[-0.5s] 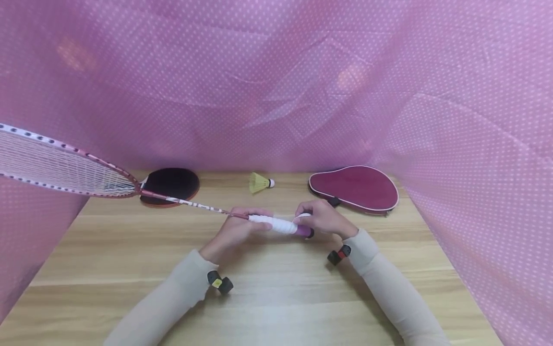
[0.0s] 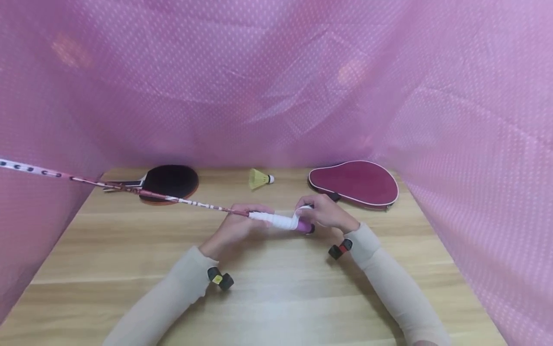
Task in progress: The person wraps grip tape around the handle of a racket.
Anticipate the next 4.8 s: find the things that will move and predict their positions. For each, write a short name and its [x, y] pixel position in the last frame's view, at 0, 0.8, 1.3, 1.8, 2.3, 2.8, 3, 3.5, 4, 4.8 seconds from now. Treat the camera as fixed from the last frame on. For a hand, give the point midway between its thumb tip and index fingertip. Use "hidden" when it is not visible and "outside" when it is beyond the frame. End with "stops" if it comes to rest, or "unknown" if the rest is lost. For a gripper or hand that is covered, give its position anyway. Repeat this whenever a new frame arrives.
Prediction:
pink and white badminton racket: [168, 198] [169, 213] [170, 200] [167, 202] [166, 218] [166, 214] stops
left hand: [269, 219] [274, 230] [271, 221] [268, 213] [270, 222] stops
right hand: [293, 214] [293, 223] [287, 221] [287, 219] [293, 227] [294, 227] [294, 227] [296, 223] [303, 222] [291, 217]

